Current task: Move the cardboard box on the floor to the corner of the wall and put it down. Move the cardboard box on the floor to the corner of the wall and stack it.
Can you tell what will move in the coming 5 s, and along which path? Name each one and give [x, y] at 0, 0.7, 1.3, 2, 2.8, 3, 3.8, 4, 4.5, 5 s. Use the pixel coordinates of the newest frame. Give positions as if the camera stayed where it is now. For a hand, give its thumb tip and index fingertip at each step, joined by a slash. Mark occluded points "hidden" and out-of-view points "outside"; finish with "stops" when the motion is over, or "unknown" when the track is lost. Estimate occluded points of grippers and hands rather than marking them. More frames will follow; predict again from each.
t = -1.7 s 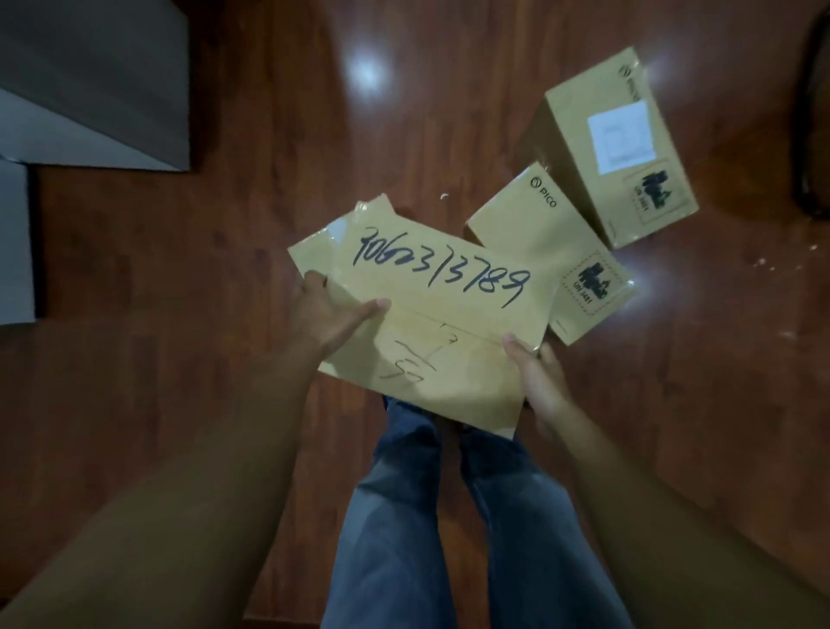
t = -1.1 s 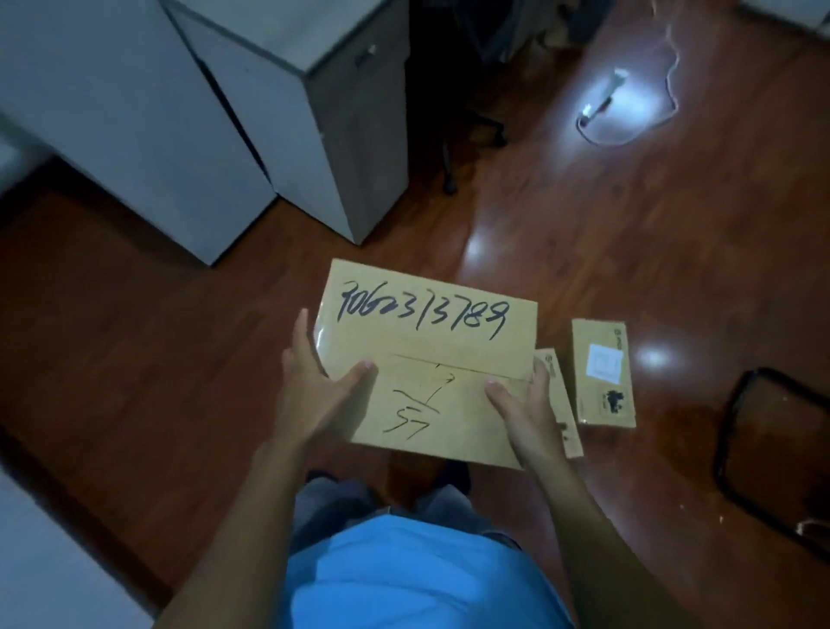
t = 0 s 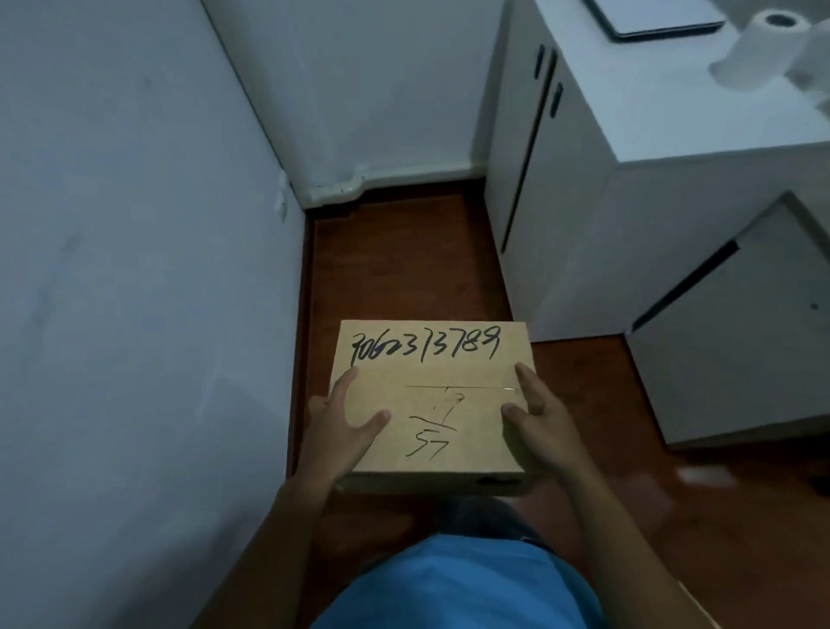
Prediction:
cardboard box with bold handwritten numbers: [432, 399] [370, 215] [342, 155] [357, 223] [341, 233] [331, 212] [334, 224] [334, 224] hidden hidden
left hand: [388, 406]/[352, 363] [329, 212]/[308, 196] [309, 145]/[287, 144] [338, 226]/[322, 219] [323, 237]/[322, 221] [324, 204]/[322, 200] [370, 177]/[370, 184] [390, 251]/[386, 257] [429, 450]/[422, 443] outside
right hand: [506, 404]/[520, 362] [407, 185]/[424, 176] [366, 109]/[378, 116] [376, 218]/[383, 205] [357, 235]/[365, 226] [353, 210]/[361, 209] [395, 230]/[384, 233] [387, 322]/[381, 337] [371, 517]/[361, 512] outside

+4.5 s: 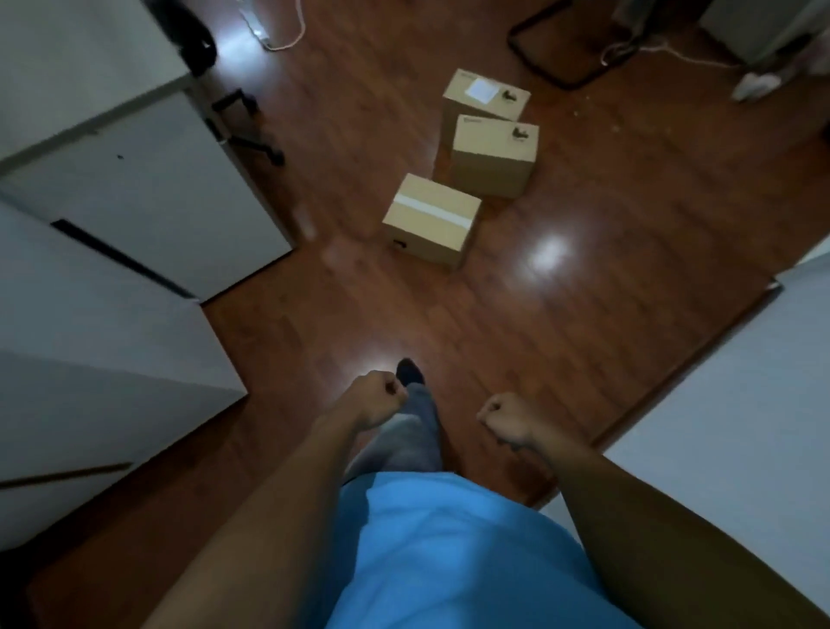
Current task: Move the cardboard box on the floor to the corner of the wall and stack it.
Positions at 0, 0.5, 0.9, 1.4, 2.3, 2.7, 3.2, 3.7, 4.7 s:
PICO cardboard box marked 43/57: [494, 153] [494, 153] [494, 153] [494, 153] [491, 155] [509, 117] [537, 27] [528, 123] [319, 475]
left hand: [402, 396]/[399, 406] [528, 257]/[522, 264] [558, 162]/[550, 173] [574, 36]/[579, 36] [480, 125]/[454, 137] [489, 81]/[465, 103] outside/[490, 13] [523, 116]/[495, 121] [360, 552]/[337, 581]
right hand: [480, 415]/[482, 427] [595, 250]/[587, 255] [636, 149]/[624, 158] [602, 43]/[598, 56] [515, 136]/[531, 147] [535, 86]/[547, 95] outside [567, 49]/[547, 49] [280, 403]/[245, 405]

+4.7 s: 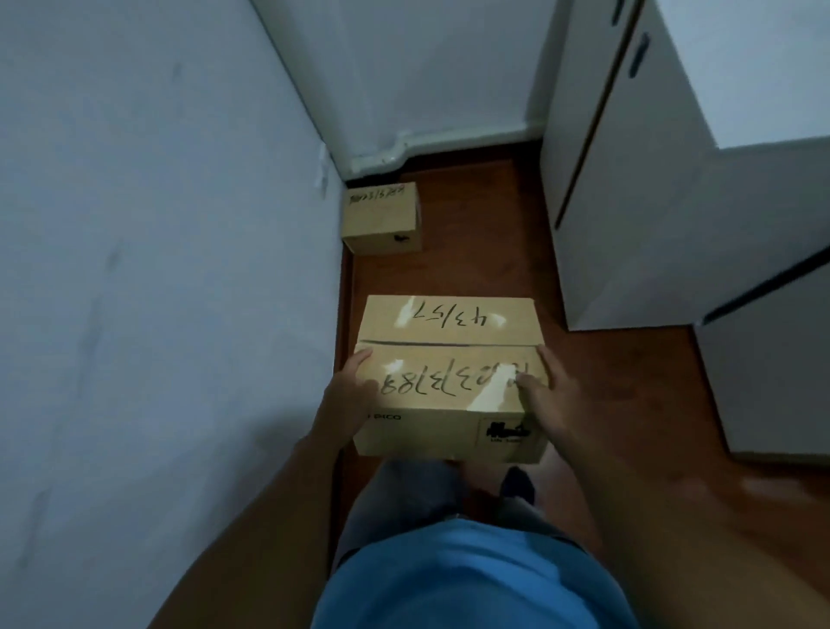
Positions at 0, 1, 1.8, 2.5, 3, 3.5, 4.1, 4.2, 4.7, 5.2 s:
PICO cardboard box marked 43/57: [449, 370] [377, 158] [378, 200] stops
left hand: [375, 377]/[372, 351] [317, 133]/[316, 125] [351, 207]/[341, 185] [356, 116]/[356, 123] [434, 194]/[431, 196] [509, 408]/[496, 407] outside outside outside outside
right hand: [519, 373]/[537, 344] [408, 124]/[423, 118] [394, 201]/[406, 181] [395, 123]/[397, 130] [437, 240]/[435, 242] [448, 480]/[447, 473] outside outside outside outside

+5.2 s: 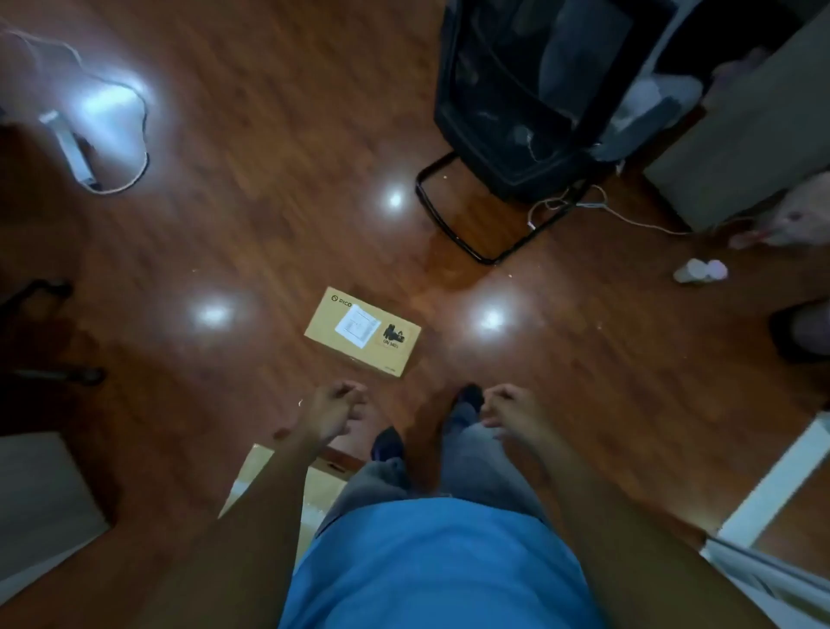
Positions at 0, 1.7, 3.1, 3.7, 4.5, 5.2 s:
PICO cardboard box with white label, marked 54/57: [363, 333] [315, 287] outside outside hidden outside
left hand: [361, 390]/[366, 394] [233, 299]/[219, 278] outside outside unknown
right hand: [488, 399]/[483, 404] [380, 282]/[399, 257] outside outside unknown

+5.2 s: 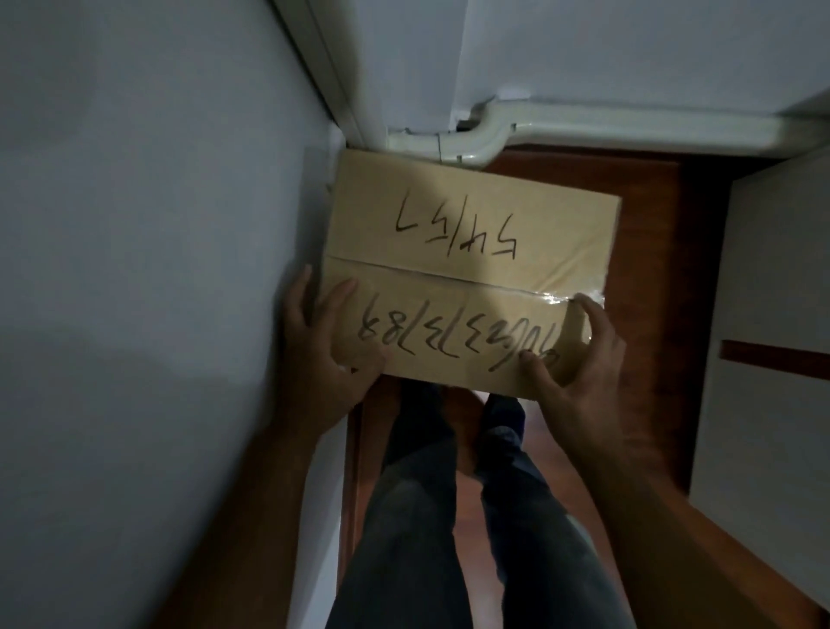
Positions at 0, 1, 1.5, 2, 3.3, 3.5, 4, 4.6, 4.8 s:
PICO cardboard box with white label, marked 54/57: [464, 275] [416, 177] stops
left hand: [386, 351]/[351, 283] outside outside outside outside outside outside outside outside
right hand: [522, 354]/[582, 297] outside outside outside outside outside outside outside unknown

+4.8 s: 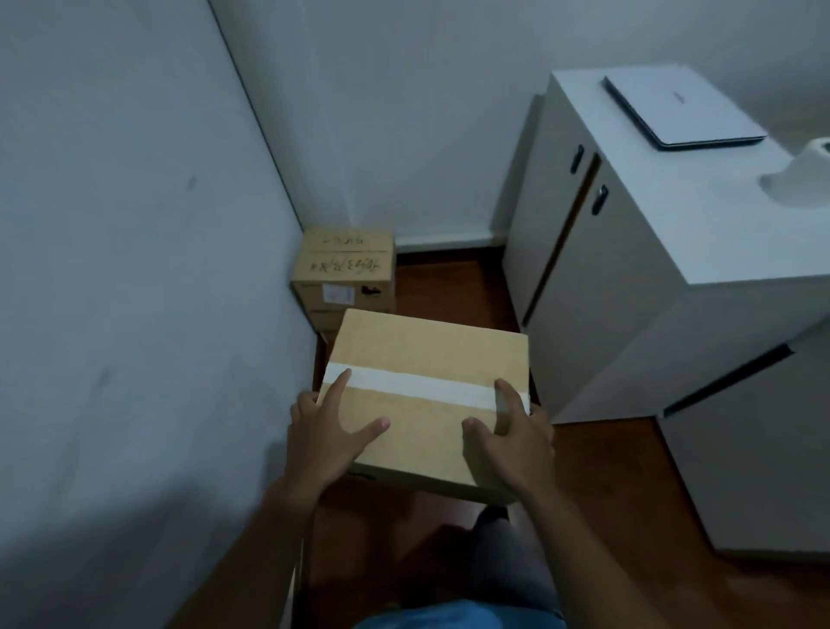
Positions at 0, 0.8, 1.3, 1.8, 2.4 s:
cardboard box with white tape stripe: [425, 399] [357, 220] [339, 210] [339, 225] [334, 222]
left hand: [385, 419]/[343, 372] [330, 223]/[298, 210] [315, 214]/[289, 200] [313, 231]/[288, 217] [314, 217]/[303, 211]
right hand: [472, 417]/[500, 380] [380, 200]/[395, 187] [355, 196]/[372, 184] [365, 224]/[374, 202] [368, 214]/[374, 204]

